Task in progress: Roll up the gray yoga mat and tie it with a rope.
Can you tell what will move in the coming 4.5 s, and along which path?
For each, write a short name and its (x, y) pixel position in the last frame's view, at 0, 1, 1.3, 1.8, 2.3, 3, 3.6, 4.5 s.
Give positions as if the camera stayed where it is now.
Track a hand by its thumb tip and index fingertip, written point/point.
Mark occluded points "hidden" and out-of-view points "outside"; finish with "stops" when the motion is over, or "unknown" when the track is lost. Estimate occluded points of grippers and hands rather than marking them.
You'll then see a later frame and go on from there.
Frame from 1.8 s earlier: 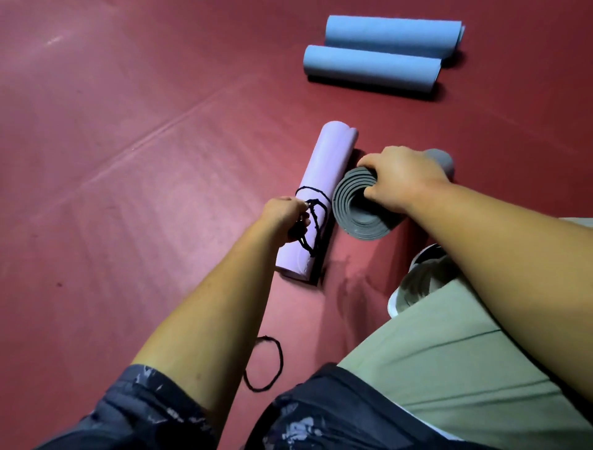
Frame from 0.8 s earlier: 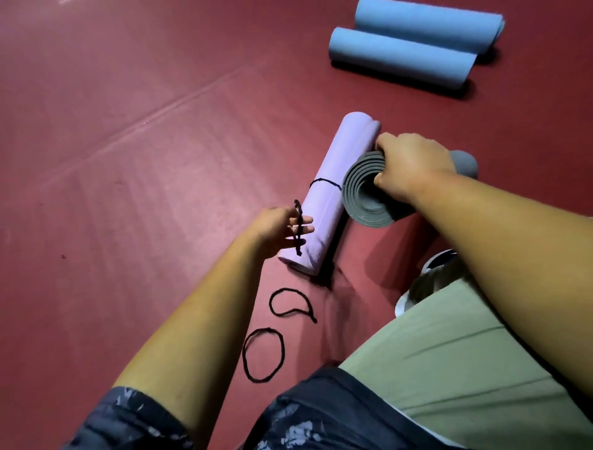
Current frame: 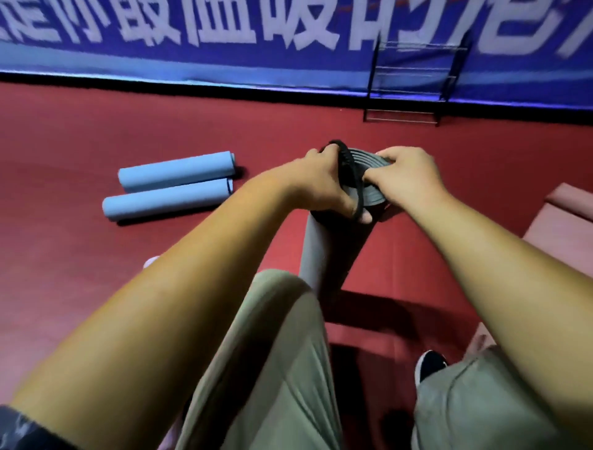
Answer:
gray yoga mat: (335, 227) (393, 238) (399, 221) (399, 221) (399, 221) (399, 221) (390, 234) (171, 237)
black rope loop: (353, 178) (386, 174) (368, 251) (359, 274) (356, 293) (364, 299) (223, 293) (223, 293)
left hand: (375, 220)/(339, 167) (406, 163)/(375, 161) (360, 161)/(377, 191) (352, 246)/(355, 235) (348, 266)/(354, 259) (349, 285)/(357, 259) (369, 170)/(379, 198) (160, 249)/(162, 233)
right hand: (367, 174)/(366, 162) (431, 183)/(430, 188) (414, 208)/(412, 204) (396, 245)/(394, 246) (392, 258)/(389, 260) (396, 284)/(393, 263) (428, 186)/(410, 206) (157, 231)/(177, 208)

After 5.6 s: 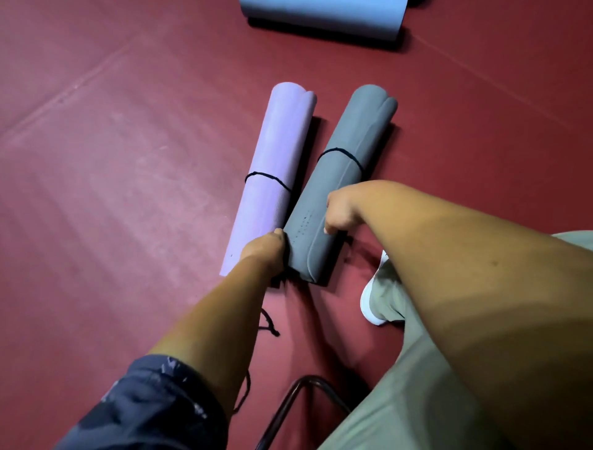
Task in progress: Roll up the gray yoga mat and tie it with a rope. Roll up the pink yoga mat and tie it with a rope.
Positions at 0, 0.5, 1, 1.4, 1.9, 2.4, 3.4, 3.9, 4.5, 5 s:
gray yoga mat: (338, 181) (438, 118) stops
left hand: (280, 263)/(276, 242) (340, 214)/(326, 198) outside outside outside outside (572, 317)/(561, 287) unknown
right hand: (323, 223)/(332, 215) (382, 171)/(386, 189) outside outside outside outside outside unknown

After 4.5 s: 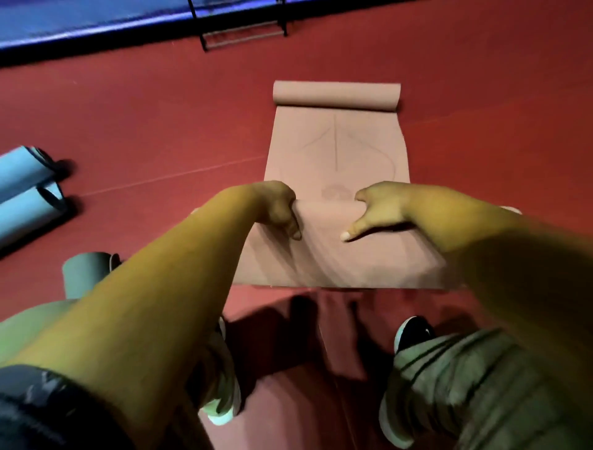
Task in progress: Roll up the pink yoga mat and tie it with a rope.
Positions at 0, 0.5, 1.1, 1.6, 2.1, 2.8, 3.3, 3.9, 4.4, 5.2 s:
pink yoga mat: (335, 199) (364, 238) (372, 235) (372, 230) (379, 230) (376, 222) (377, 220) (377, 225) (381, 220) (390, 216)
left hand: (298, 239)/(290, 221) (286, 235)/(271, 202) (301, 244)/(278, 220) (311, 255)/(299, 218) (297, 260)/(301, 247) (316, 240)/(308, 223) (320, 262)/(316, 239) (326, 259)/(318, 241) (321, 260)/(323, 234) (341, 257)/(336, 224)
right hand: (340, 241)/(354, 206) (356, 242)/(388, 202) (362, 250)/(370, 228) (360, 246)/(373, 224) (368, 266)/(393, 232) (372, 236)/(382, 228) (379, 262)/(375, 233) (374, 269)/(371, 233) (369, 265)/(367, 234) (379, 260)/(373, 240)

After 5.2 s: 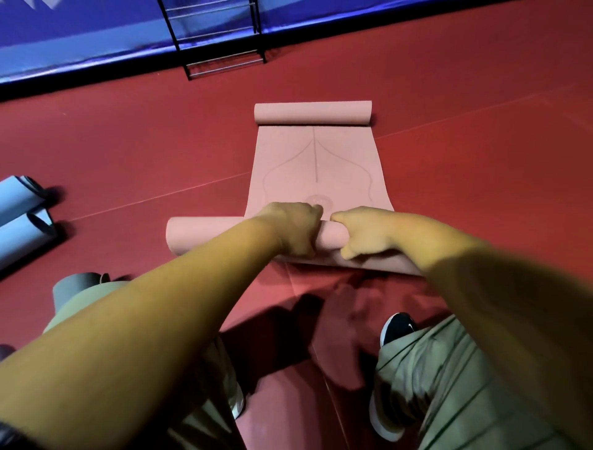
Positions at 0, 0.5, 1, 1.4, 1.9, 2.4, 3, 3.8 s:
left hand: (314, 255)/(308, 225) (299, 260)/(306, 242) (306, 248)/(302, 230) (305, 253)/(306, 216) (308, 249)/(304, 224) (315, 246)/(303, 223) (301, 232)/(300, 205) (310, 239)/(297, 214)
right hand: (348, 255)/(342, 237) (338, 258)/(335, 234) (338, 262)/(332, 217) (344, 253)/(340, 229) (343, 252)/(345, 216) (341, 253)/(336, 208) (339, 238)/(338, 210) (346, 245)/(341, 203)

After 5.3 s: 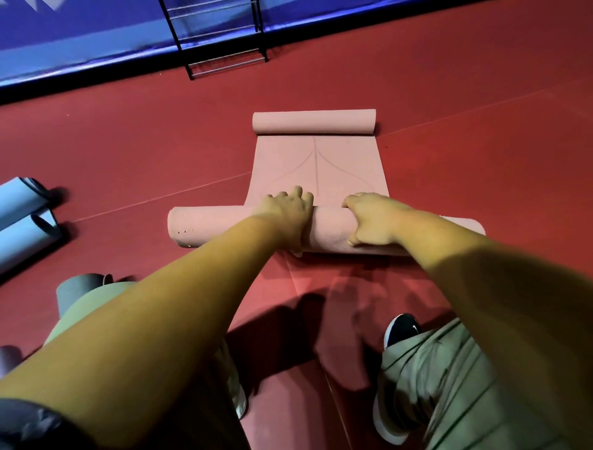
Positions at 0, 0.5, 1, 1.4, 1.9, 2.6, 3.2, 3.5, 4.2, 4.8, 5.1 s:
left hand: (301, 249)/(300, 206) (313, 247)/(302, 206) (313, 246)/(303, 223) (310, 237)/(307, 207) (314, 243)/(308, 208) (314, 241)/(304, 213) (307, 247)/(297, 217) (306, 252)/(302, 204) (310, 253)/(302, 203) (314, 240)/(304, 206) (308, 244)/(303, 204)
right hand: (351, 246)/(349, 215) (350, 250)/(345, 214) (348, 256)/(340, 208) (346, 246)/(339, 207) (345, 248)/(340, 207) (344, 249)/(338, 203) (345, 255)/(338, 203) (345, 252)/(341, 213) (343, 253)/(334, 210) (338, 248)/(336, 204) (337, 251)/(335, 206)

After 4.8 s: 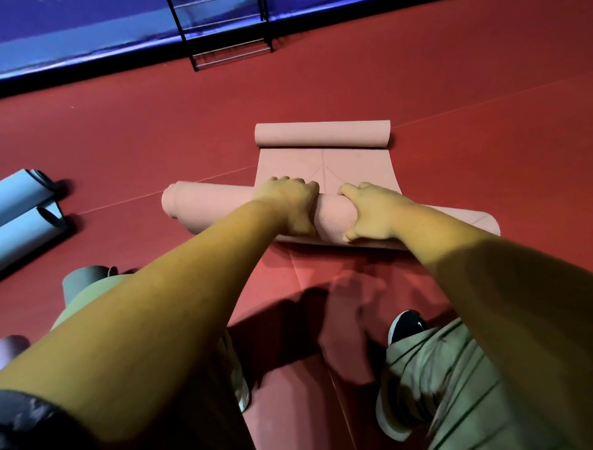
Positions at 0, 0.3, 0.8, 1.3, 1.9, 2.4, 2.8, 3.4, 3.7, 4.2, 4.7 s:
left hand: (319, 235)/(309, 201) (312, 239)/(308, 198) (310, 246)/(307, 191) (314, 238)/(305, 205) (309, 239)/(299, 209) (306, 245)/(306, 192) (307, 239)/(299, 206) (309, 241)/(304, 199) (314, 240)/(303, 197) (309, 236)/(304, 198) (310, 241)/(306, 190)

